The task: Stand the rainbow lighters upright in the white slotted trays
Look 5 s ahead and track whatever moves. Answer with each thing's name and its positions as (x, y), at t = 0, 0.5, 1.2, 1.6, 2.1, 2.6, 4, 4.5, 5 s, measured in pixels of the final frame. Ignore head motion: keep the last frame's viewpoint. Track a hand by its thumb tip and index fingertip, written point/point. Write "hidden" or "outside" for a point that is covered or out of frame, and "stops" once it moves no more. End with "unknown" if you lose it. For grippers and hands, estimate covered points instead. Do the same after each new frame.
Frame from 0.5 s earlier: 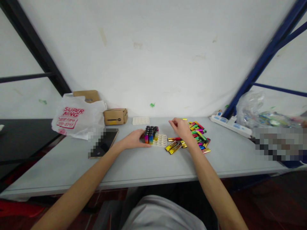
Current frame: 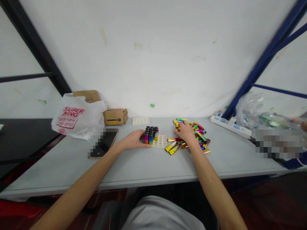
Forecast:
red and gold lighter: hidden (175, 123) (169, 125) (169, 126) (166, 127) (168, 127) (157, 135) stops
right hand: (176, 131)/(178, 126) (170, 120)/(170, 124) (165, 122)/(164, 125) (165, 121)/(166, 129) (160, 123)/(167, 132) (163, 125)/(168, 131) (154, 139)/(159, 141) (173, 121)/(173, 122) (176, 123)/(178, 120)

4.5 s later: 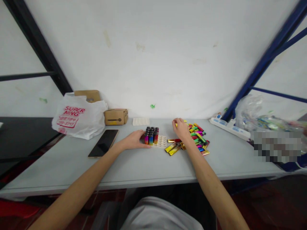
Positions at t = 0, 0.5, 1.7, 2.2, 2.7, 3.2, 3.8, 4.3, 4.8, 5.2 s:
green and gold lighter: hidden hidden (177, 125) (175, 126) (171, 127) (170, 128) (164, 131) (157, 140) stops

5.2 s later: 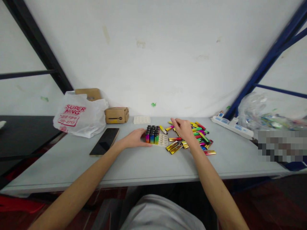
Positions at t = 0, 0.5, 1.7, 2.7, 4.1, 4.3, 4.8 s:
gold and silver lighter: (163, 130) (163, 129) (167, 122) (169, 123) (161, 131) stops
right hand: (170, 121)/(173, 128) (161, 131)/(164, 130) (163, 120)/(165, 128) (164, 121)/(168, 127) (165, 128)/(163, 129) (169, 126)/(167, 127) (172, 127)/(170, 121)

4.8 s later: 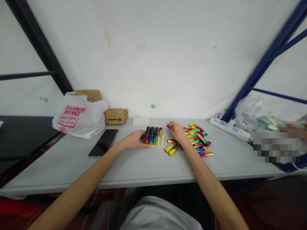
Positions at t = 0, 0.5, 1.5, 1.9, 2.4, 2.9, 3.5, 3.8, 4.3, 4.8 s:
magenta and gold lighter: (170, 127) (170, 124) (170, 127) (169, 125) (164, 132) (161, 133) stops
red and gold lighter: (172, 141) (172, 141) (172, 141) (172, 141) (172, 141) (172, 141) (172, 141) (172, 138) (173, 126) (172, 127)
right hand: (171, 129)/(169, 123) (166, 123)/(167, 122) (166, 127)/(170, 132) (164, 124)/(166, 127) (162, 127)/(165, 132) (160, 134)/(164, 137) (170, 137)/(171, 137) (171, 139)/(172, 138) (169, 124)/(169, 125) (168, 120)/(169, 130)

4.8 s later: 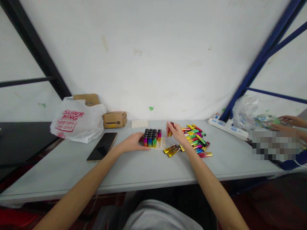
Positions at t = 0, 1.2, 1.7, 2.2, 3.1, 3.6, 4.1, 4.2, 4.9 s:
red and gold lighter: (170, 129) (172, 128) (167, 129) (161, 136) (159, 138) stops
gold and silver lighter: (169, 149) (169, 149) (169, 149) (169, 149) (169, 149) (167, 136) (167, 125) (167, 126) (170, 131)
right hand: (167, 122)/(168, 131) (172, 123)/(173, 130) (165, 123)/(164, 126) (160, 133)/(165, 134) (171, 146)/(168, 143) (167, 139)/(167, 138) (166, 121)/(166, 124) (166, 121)/(166, 125) (168, 122)/(170, 134)

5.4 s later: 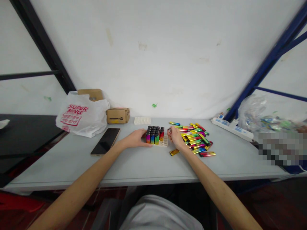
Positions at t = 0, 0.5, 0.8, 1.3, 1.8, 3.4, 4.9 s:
gold and silver lighter: (170, 131) (170, 127) (168, 132) (163, 137) stops
gold metallic lighter: (175, 152) (175, 152) (175, 152) (175, 152) (175, 152) (174, 126) (165, 139)
right hand: (169, 124)/(171, 134) (171, 121)/(166, 128) (165, 127)/(167, 128) (164, 135)/(165, 134) (168, 146)/(168, 144) (169, 123)/(174, 132) (165, 136)/(168, 141)

